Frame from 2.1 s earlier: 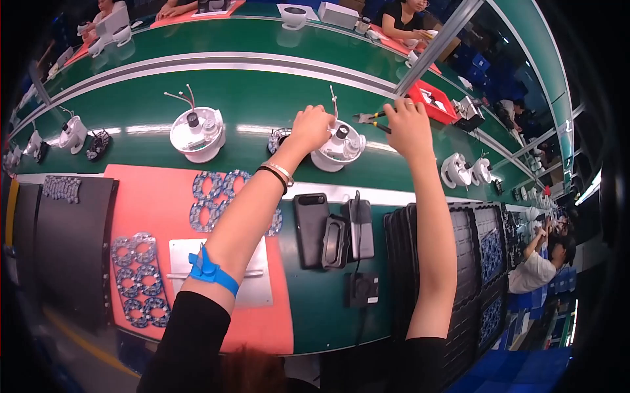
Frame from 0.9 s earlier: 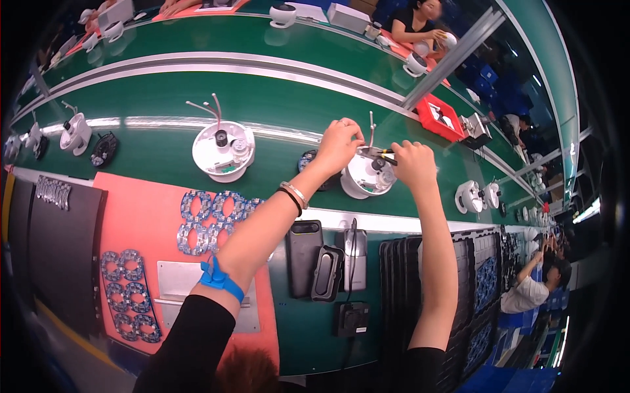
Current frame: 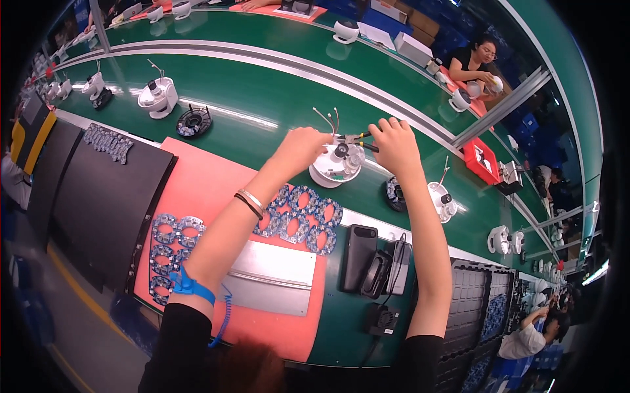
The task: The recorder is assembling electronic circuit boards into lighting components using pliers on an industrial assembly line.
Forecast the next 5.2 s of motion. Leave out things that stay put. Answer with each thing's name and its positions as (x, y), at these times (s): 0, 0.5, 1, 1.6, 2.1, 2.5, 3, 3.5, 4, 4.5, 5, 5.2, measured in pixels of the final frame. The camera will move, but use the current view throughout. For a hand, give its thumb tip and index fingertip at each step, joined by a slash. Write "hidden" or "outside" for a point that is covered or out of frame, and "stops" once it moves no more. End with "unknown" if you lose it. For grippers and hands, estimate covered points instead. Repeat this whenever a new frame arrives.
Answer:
black and yellow cutting pliers: (360, 140) (357, 143) (398, 129) (311, 175) (251, 178) (263, 170) (276, 168) (262, 172) (271, 174) (281, 176) stops
left hand: (323, 147)/(326, 143) (340, 141)/(341, 137) (332, 291)/(331, 282) (131, 327)/(130, 323) (135, 278)/(115, 256) (134, 278)/(120, 262) (138, 277)/(126, 264) (135, 280)/(127, 270) (131, 287)/(126, 279) (166, 252)/(164, 242) (182, 232)/(180, 227) (182, 229)/(179, 226)
right hand: (378, 143)/(377, 132) (375, 144)/(370, 138) (395, 138)/(406, 125) (276, 178)/(290, 153) (234, 184)/(248, 166) (247, 178)/(262, 162) (262, 176)/(271, 158) (247, 180)/(261, 162) (254, 184)/(269, 166) (265, 189)/(280, 169) (266, 188)/(282, 169) (269, 188)/(285, 170)

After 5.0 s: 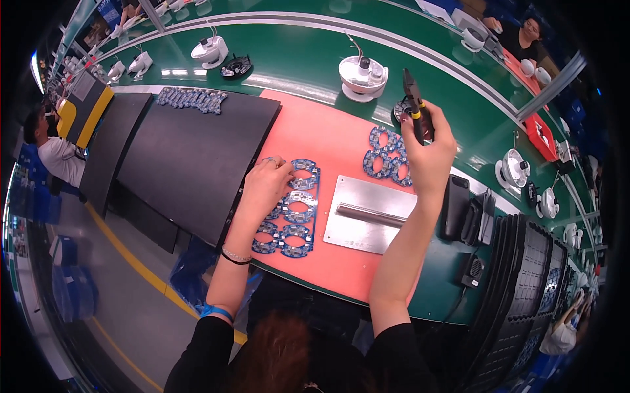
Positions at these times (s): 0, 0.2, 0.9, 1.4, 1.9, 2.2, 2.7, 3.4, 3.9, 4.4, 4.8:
black and yellow cutting pliers: (415, 108) (418, 110) (444, 118) (442, 112) (431, 113) (462, 102) (463, 82) (450, 91) (458, 98) (474, 95) (524, 94)
left hand: (290, 176)/(289, 171) (289, 173)/(287, 170) (306, 180)/(310, 175) (300, 175)/(303, 171) (211, 269)/(214, 270) (215, 279)/(214, 258) (423, 126)/(417, 122) (423, 97)/(423, 90) (434, 97)/(431, 98) (454, 114)/(450, 114) (320, 309)/(312, 305)
right hand: (403, 119)/(416, 104) (405, 120)/(417, 106) (432, 119)/(436, 108) (430, 117)/(435, 106) (417, 120)/(429, 111) (440, 108)/(450, 100) (476, 96)/(478, 79) (463, 90)/(460, 85) (469, 95)/(468, 91) (487, 102)/(486, 92) (499, 93)/(515, 70)

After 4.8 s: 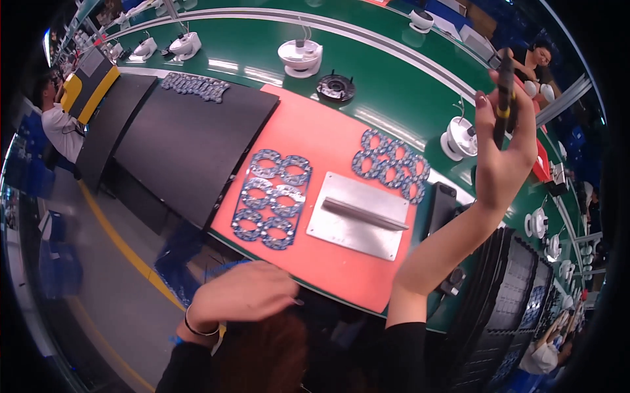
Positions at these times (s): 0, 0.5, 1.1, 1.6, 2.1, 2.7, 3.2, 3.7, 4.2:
black and yellow cutting pliers: (505, 100) (420, 113) (445, 124) (438, 119) (427, 117) (432, 119) (435, 122) (417, 115) (425, 117)
left hand: (292, 300)/(284, 296) (249, 273)/(246, 260) (294, 174)/(295, 168) (292, 168)/(289, 164) (286, 201)/(285, 197) (284, 198)/(285, 197) (227, 227)/(229, 224) (232, 216)/(232, 203) (283, 201)/(277, 196)
right hand: (480, 98)/(498, 77) (402, 117)/(418, 105) (425, 126)/(438, 117) (418, 121)/(430, 113) (409, 121)/(424, 110) (412, 121)/(426, 111) (416, 123)/(428, 114) (403, 120)/(417, 108) (411, 122)/(424, 112)

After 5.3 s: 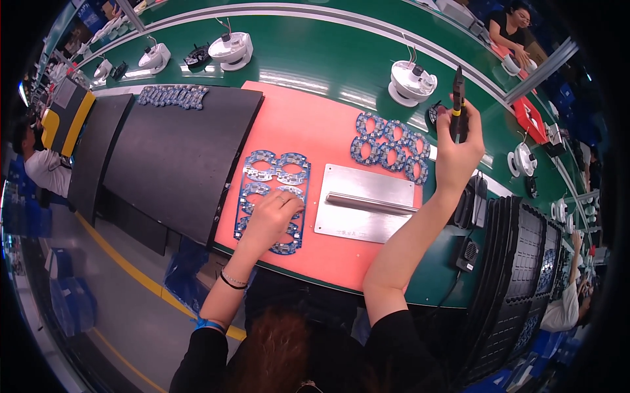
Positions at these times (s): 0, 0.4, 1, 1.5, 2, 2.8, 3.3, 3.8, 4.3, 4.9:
black and yellow cutting pliers: (458, 106) (462, 107) (509, 95) (504, 98) (476, 92) (500, 83) (542, 89) (458, 87) (407, 111) (414, 107)
left hand: (298, 209)/(299, 204) (296, 203)/(297, 199) (197, 267)/(194, 263) (399, 150)/(381, 124) (443, 87)/(431, 79) (459, 86)/(451, 87) (297, 271)/(296, 273) (214, 274)/(207, 272) (273, 207)/(273, 198) (275, 204)/(274, 199)
right hand: (440, 109)/(453, 99) (444, 109)/(456, 99) (492, 92)/(498, 80) (507, 110)/(514, 98) (489, 97)/(486, 84) (506, 90)/(510, 79) (523, 83)/(536, 67) (437, 90)/(453, 64) (394, 120)/(401, 94) (402, 123)/(412, 93)

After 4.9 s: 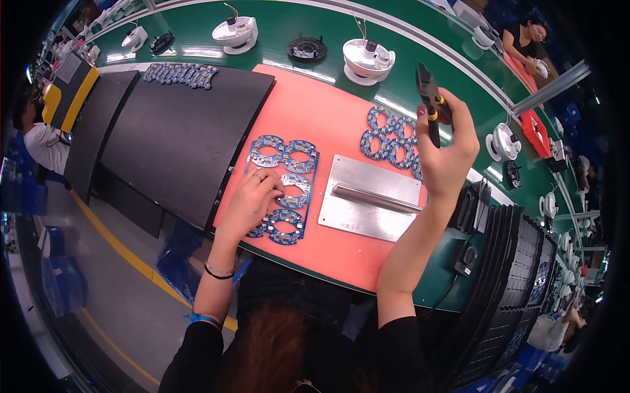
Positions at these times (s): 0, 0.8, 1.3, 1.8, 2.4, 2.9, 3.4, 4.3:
black and yellow cutting pliers: (432, 104) (421, 101) (426, 100) (427, 101) (438, 103) (519, 115) (500, 103) (475, 105)
left hand: (278, 192)/(277, 187) (275, 190)/(273, 184) (289, 199)/(287, 192) (288, 198)/(293, 191) (204, 255)/(206, 250) (225, 314)/(234, 313) (463, 79)/(466, 92) (457, 99)/(457, 98)
right hand: (418, 119)/(432, 89) (412, 117)/(424, 88) (421, 114)/(432, 90) (417, 118)/(431, 89) (427, 116)/(442, 89) (505, 123)/(523, 107) (507, 116)/(514, 103) (489, 113)/(486, 98)

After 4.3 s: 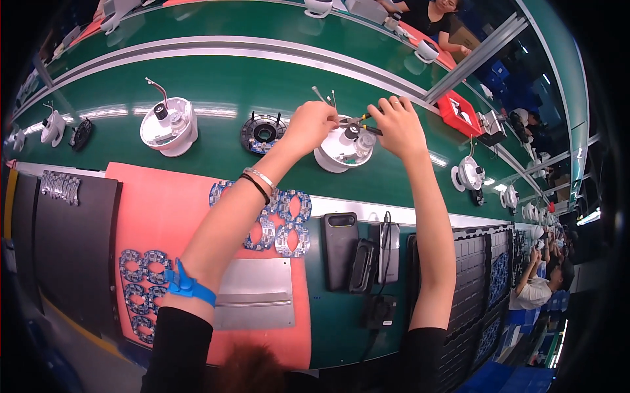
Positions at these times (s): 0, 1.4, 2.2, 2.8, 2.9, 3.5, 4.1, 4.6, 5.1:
black and yellow cutting pliers: (362, 122) (336, 130) (218, 232) (259, 222) (266, 216) (270, 212) (251, 211) (229, 216) (312, 255)
left hand: (334, 125)/(334, 122) (247, 386)/(255, 385) (146, 316)/(146, 312) (150, 291)/(146, 289) (141, 290)/(138, 289) (144, 290)/(144, 287) (135, 291)/(137, 289) (137, 341)/(139, 337) (133, 362)/(134, 361)
right hand: (384, 125)/(375, 109) (336, 163)/(340, 115) (204, 238)/(200, 211) (235, 229)/(247, 199) (241, 225)/(255, 195) (242, 221)/(257, 192) (230, 221)/(244, 191) (236, 235)/(247, 209) (290, 261)/(329, 240)

